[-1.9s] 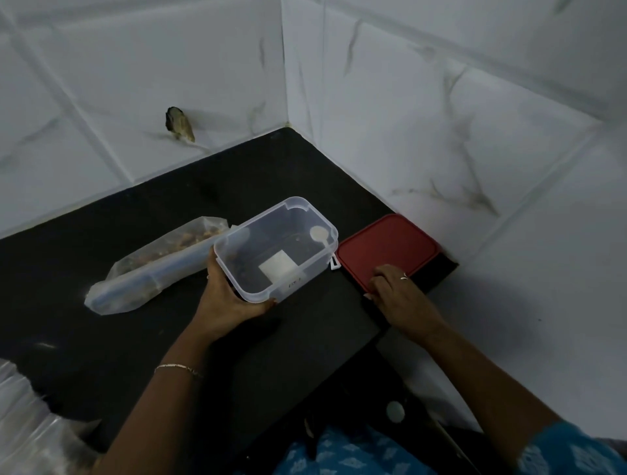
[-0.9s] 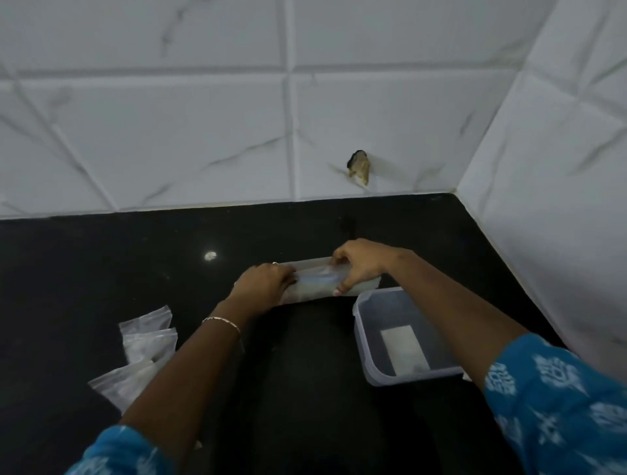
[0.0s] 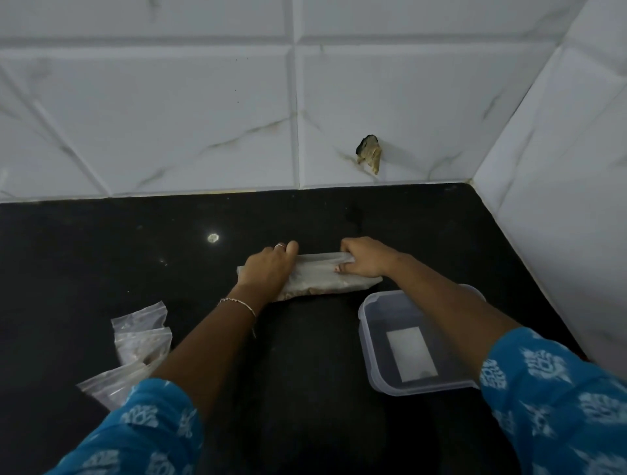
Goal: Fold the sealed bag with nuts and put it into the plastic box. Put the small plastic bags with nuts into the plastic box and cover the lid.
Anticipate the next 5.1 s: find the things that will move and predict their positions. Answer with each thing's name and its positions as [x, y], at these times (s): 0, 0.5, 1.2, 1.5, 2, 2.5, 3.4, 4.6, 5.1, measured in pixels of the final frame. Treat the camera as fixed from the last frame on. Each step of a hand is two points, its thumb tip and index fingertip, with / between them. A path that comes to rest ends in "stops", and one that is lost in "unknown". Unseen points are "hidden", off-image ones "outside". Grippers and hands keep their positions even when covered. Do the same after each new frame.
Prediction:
clear plastic box: [416, 341] [416, 341] [416, 341] [416, 341] [416, 341] [397, 334] [390, 329] [393, 341] [393, 341]
large zip bag with nuts: [315, 274] [379, 248] [425, 316] [412, 322] [402, 328] [386, 325] [380, 312] [401, 305] [401, 305]
small bag of nuts: [152, 417] [152, 417] [152, 417] [152, 417] [152, 417] [152, 417] [152, 417] [163, 442] [256, 351]
small bag of nuts: [142, 392] [142, 392] [142, 392] [142, 392] [142, 392] [142, 392] [142, 392] [136, 398] [221, 329]
left hand: [286, 268]/[291, 247] [350, 215]/[351, 217] [437, 322]/[430, 298] [394, 326]/[402, 299] [376, 319]/[385, 305] [367, 317]/[363, 313] [356, 316]/[360, 309] [118, 403]/[107, 382] [195, 317]/[199, 313]
right hand: [334, 269]/[343, 259] [412, 229]/[414, 224] [447, 319]/[453, 297] [431, 340]/[430, 287] [422, 330]/[423, 304] [405, 330]/[409, 320] [405, 320]/[405, 313] [176, 406]/[174, 409] [281, 316]/[277, 320]

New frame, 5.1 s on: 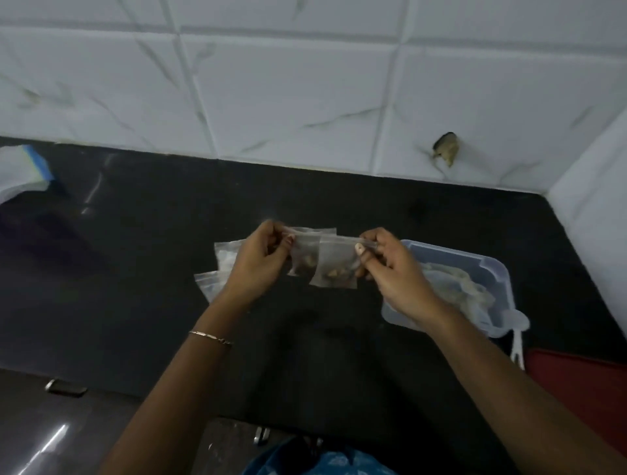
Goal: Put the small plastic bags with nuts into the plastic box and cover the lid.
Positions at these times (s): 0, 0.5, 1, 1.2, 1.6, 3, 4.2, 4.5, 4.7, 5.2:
small bag of nuts: [338, 262] [457, 293] [449, 298] [447, 297] [447, 297] [447, 297] hidden hidden hidden hidden
small bag of nuts: [308, 251] [430, 272] [431, 282] [417, 290] [417, 290] [417, 290] hidden hidden hidden hidden
small bag of nuts: [214, 286] [214, 286] [214, 286] [214, 286] [214, 286] [435, 265] [420, 288] stops
small bag of nuts: [239, 265] [239, 265] [239, 265] [239, 265] [239, 265] [487, 259] [453, 296] stops
left hand: [290, 238]/[292, 237] [419, 246]/[420, 243] [407, 285]/[421, 261] [412, 261]/[414, 228] [222, 266]/[188, 250] [423, 252]/[418, 245] [366, 235]/[356, 217] [246, 254]/[203, 251] [242, 257]/[201, 244] [229, 244]/[229, 238]
right hand: [357, 247]/[353, 250] [472, 284]/[464, 280] [464, 299]/[460, 287] [445, 272]/[448, 244] [279, 273]/[277, 256] [516, 243]/[516, 244] [424, 250]/[427, 231] [325, 257]/[325, 237] [287, 276]/[283, 247] [282, 296]/[276, 260]

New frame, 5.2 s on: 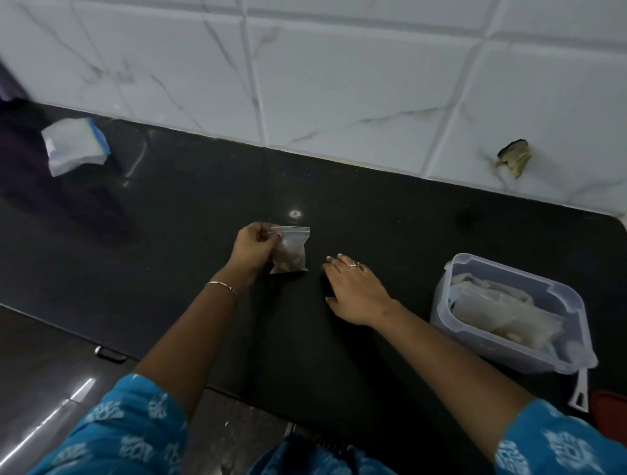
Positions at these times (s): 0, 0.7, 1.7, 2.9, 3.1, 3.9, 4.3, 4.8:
red plastic lid: [611, 413] [611, 413] [611, 413] [611, 413] outside outside outside [614, 287]
small bag of nuts: [289, 249] [503, 270] [512, 320] [498, 309] [498, 309] [498, 309] hidden hidden
left hand: [277, 236]/[278, 230] [489, 246]/[489, 240] [505, 327]/[501, 298] [605, 381]/[623, 362] [597, 380]/[612, 359] [620, 382]/outside outside/[617, 282] [516, 258]/[518, 250]
right hand: [326, 296]/[322, 258] [517, 266]/[530, 242] [517, 324]/[514, 301] [587, 434]/outside [590, 440]/outside outside outside outside

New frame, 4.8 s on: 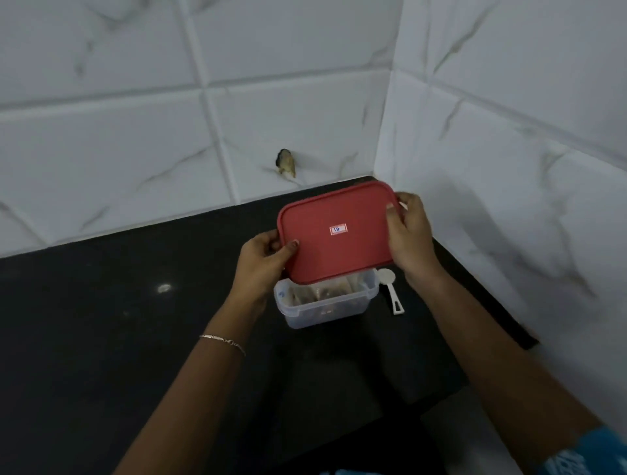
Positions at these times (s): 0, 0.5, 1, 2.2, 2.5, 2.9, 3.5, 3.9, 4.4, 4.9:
clear plastic box: [326, 297] [326, 297] [326, 297] [326, 297] [326, 297] [326, 297] [326, 297] [288, 267] [290, 274] [285, 277]
red plastic lid: [339, 231] [322, 262] [321, 270] [285, 253] [286, 254] [287, 256] [287, 258] [286, 256] [285, 251] [277, 248]
left hand: [296, 240]/[296, 233] [280, 261]/[272, 253] [278, 268]/[274, 264] [264, 238]/[253, 230] [277, 224]/[261, 236] [269, 218]/[261, 241] [276, 220]/[271, 227] [273, 214]/[266, 224] [283, 247]/[256, 229] [276, 245]/[247, 229]
right hand: [390, 200]/[388, 193] [367, 240]/[367, 236] [364, 247]/[364, 247] [300, 221]/[307, 226] [292, 217]/[306, 233] [287, 218]/[306, 232] [280, 215]/[288, 230] [280, 209]/[285, 219] [287, 248]/[297, 218] [280, 243]/[290, 218]

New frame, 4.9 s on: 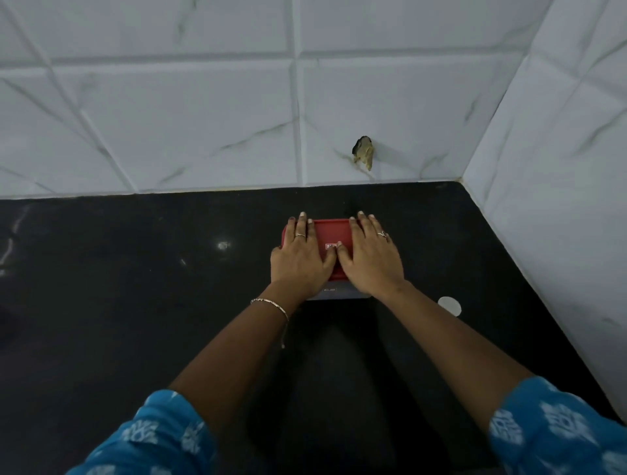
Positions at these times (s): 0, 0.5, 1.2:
clear plastic box: [335, 285] [302, 268] [293, 262]
red plastic lid: [333, 248] [299, 233] [296, 233]
left hand: [333, 244]/[307, 219] [294, 229]/[272, 209] [345, 323]/[336, 294]
right hand: [338, 243]/[354, 217] [304, 228]/[317, 205] [412, 327]/[440, 301]

